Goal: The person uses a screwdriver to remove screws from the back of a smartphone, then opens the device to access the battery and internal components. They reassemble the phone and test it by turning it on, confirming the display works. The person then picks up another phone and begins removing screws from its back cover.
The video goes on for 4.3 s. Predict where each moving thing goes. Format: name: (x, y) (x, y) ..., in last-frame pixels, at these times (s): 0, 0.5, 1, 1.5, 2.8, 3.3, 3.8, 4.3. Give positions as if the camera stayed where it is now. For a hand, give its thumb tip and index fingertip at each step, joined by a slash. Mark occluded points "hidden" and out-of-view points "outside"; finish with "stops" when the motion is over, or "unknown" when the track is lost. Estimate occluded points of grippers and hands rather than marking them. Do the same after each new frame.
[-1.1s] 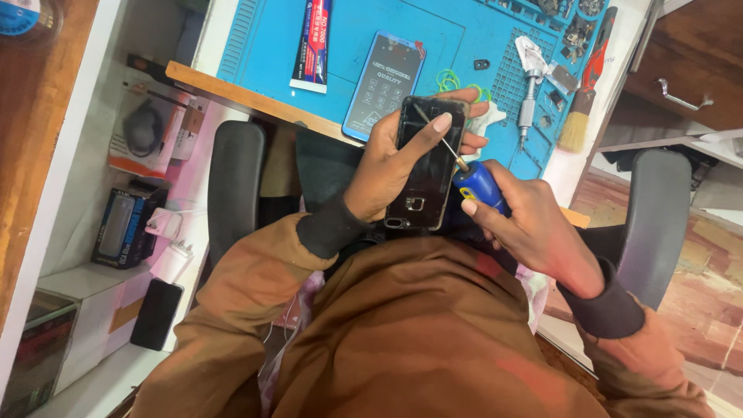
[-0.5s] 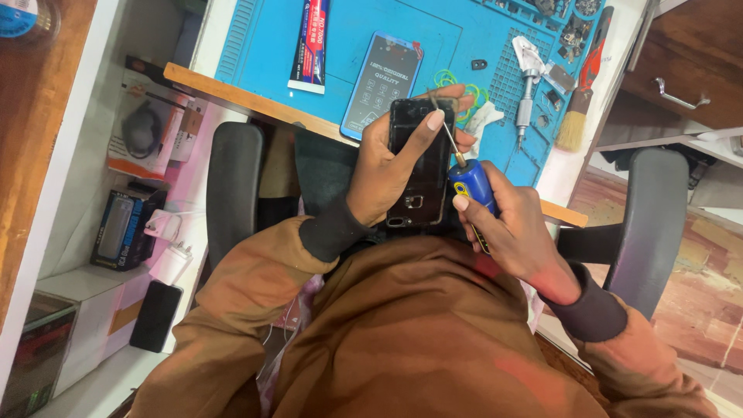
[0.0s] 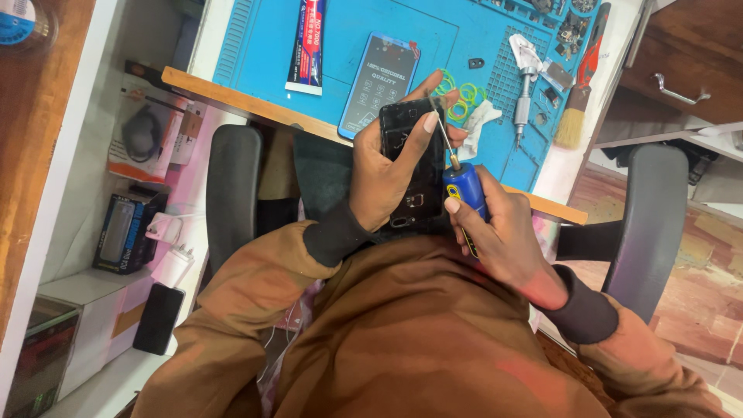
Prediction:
black smartphone: (412, 163) (437, 162) (529, 148) (551, 135) (642, 117) (560, 146) (542, 137) (541, 144)
blue and yellow electric screwdriver tool: (464, 194) (484, 193) (560, 190) (581, 185) (675, 182) (664, 175) (521, 208) (517, 206)
left hand: (431, 119)/(439, 77) (462, 115)/(473, 87) (569, 111)/(582, 90) (592, 95)/(605, 67) (642, 105)/(650, 82) (569, 90)/(595, 123) (547, 103)/(609, 98) (547, 114)/(605, 114)
right hand: (449, 200)/(449, 190) (469, 195)/(470, 188) (546, 185)/(543, 182) (566, 179)/(566, 181) (645, 176)/(668, 153) (638, 164)/(648, 156) (507, 218)/(504, 184) (504, 214)/(495, 191)

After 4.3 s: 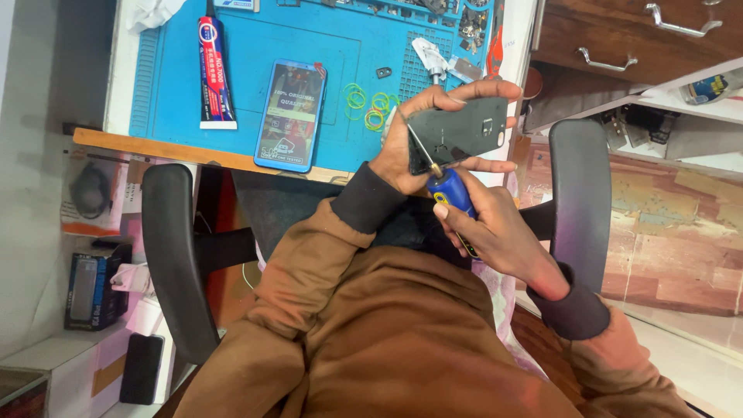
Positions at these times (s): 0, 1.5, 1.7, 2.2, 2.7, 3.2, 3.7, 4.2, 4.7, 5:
left hand: (452, 104)/(511, 93) (447, 101)/(501, 101) (451, 91)/(505, 99) (451, 92)/(512, 90) (448, 94)/(507, 86) (442, 92)/(503, 78) (443, 91)/(501, 74) (450, 94)/(512, 86) (448, 95)/(511, 92) (449, 99)/(514, 96)
right hand: (437, 208)/(431, 186) (437, 202)/(430, 196) (440, 201)/(432, 193) (434, 208)/(422, 197) (446, 202)/(439, 168) (440, 207)/(451, 162) (436, 209)/(438, 166) (427, 210)/(417, 194) stops

